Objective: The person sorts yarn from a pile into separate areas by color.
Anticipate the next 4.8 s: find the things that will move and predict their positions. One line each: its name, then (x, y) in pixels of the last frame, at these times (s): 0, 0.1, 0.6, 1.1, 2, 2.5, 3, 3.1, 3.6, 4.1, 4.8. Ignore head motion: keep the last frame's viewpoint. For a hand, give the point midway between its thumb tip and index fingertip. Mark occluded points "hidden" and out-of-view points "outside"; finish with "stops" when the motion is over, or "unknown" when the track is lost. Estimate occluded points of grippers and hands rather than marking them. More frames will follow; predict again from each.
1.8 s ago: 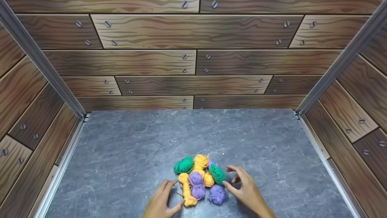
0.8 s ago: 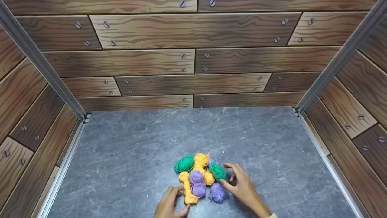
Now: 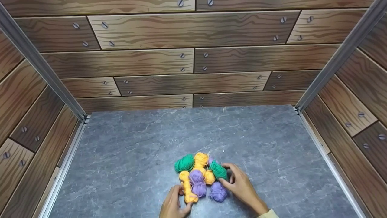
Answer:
green yarn skein: (219, 171) (219, 171) (219, 171) (220, 172) (222, 171) (228, 169) (235, 165) (237, 165) (251, 160) (263, 161) (274, 165)
right hand: (225, 173) (225, 173) (225, 174) (225, 174) (229, 173) (234, 170) (244, 168) (245, 167) (259, 162) (271, 163) (283, 165)

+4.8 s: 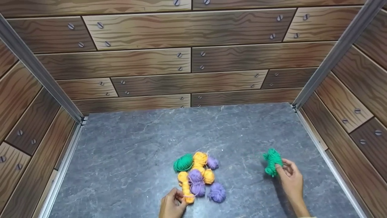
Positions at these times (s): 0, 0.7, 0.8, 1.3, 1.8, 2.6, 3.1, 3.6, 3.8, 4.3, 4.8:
green yarn skein: (273, 162) (279, 166) stops
thin orange yarn skein: (186, 188) (185, 187) (186, 187) (186, 188) (186, 187) (184, 186) (182, 185) (180, 183) (177, 180) (173, 178) (168, 178)
left hand: (190, 199) (190, 199) (189, 198) (190, 199) (189, 199) (187, 198) (186, 196) (183, 194) (181, 192) (178, 191) (172, 191)
right hand: (282, 162) (288, 166) (288, 166) (290, 167) (290, 169) (293, 168) (296, 167) (296, 165) (294, 163) (281, 159) (268, 155)

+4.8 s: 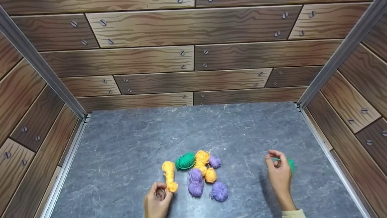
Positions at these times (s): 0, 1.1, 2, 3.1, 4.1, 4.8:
thin orange yarn skein: (170, 176) (154, 178) (141, 180) (128, 183) (129, 179) (132, 179)
left hand: (174, 190) (159, 190) (146, 193) (134, 194) (133, 190) (137, 189)
right hand: (271, 155) (245, 154) (226, 156) (206, 157) (197, 158) (191, 160)

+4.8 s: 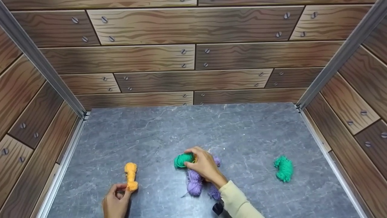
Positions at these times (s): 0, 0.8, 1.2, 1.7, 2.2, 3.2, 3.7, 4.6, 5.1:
oval green yarn skein: (184, 160) (183, 160) (183, 160) (184, 158) (188, 154) (204, 147) (219, 146) (243, 151) (251, 155)
left hand: (136, 187) (132, 188) (137, 187) (152, 185) (160, 184) (169, 178) (176, 174) (189, 165) (195, 167)
right hand: (191, 159) (193, 159) (195, 160) (196, 159) (199, 156) (214, 150) (229, 150) (252, 154) (259, 158)

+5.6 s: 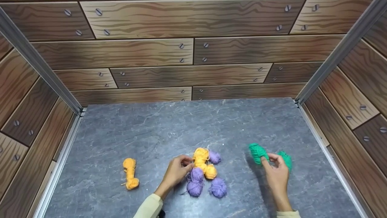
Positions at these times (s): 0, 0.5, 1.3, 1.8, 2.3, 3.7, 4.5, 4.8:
oval green yarn skein: (259, 154) (266, 157) (269, 163) stops
thick orange yarn skein: (201, 159) (201, 159) (201, 159) (201, 159) (199, 159) (186, 155) (173, 156) (167, 157)
left hand: (199, 164) (203, 168) (201, 167) (200, 168) (197, 166) (186, 163) (174, 164) (169, 165)
right hand: (267, 157) (276, 160) (279, 167) (280, 169) (282, 169) (274, 163) (252, 162) (248, 160)

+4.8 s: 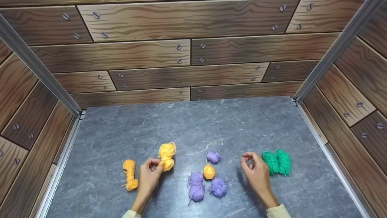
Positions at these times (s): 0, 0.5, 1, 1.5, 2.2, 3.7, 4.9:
thick orange yarn skein: (166, 157) (157, 159) (149, 163) (144, 165) stops
left hand: (169, 165) (159, 169) (152, 172) (146, 174) (143, 176) (143, 177) (151, 172)
right hand: (247, 159) (237, 158) (229, 159) (225, 159) (222, 158) stops

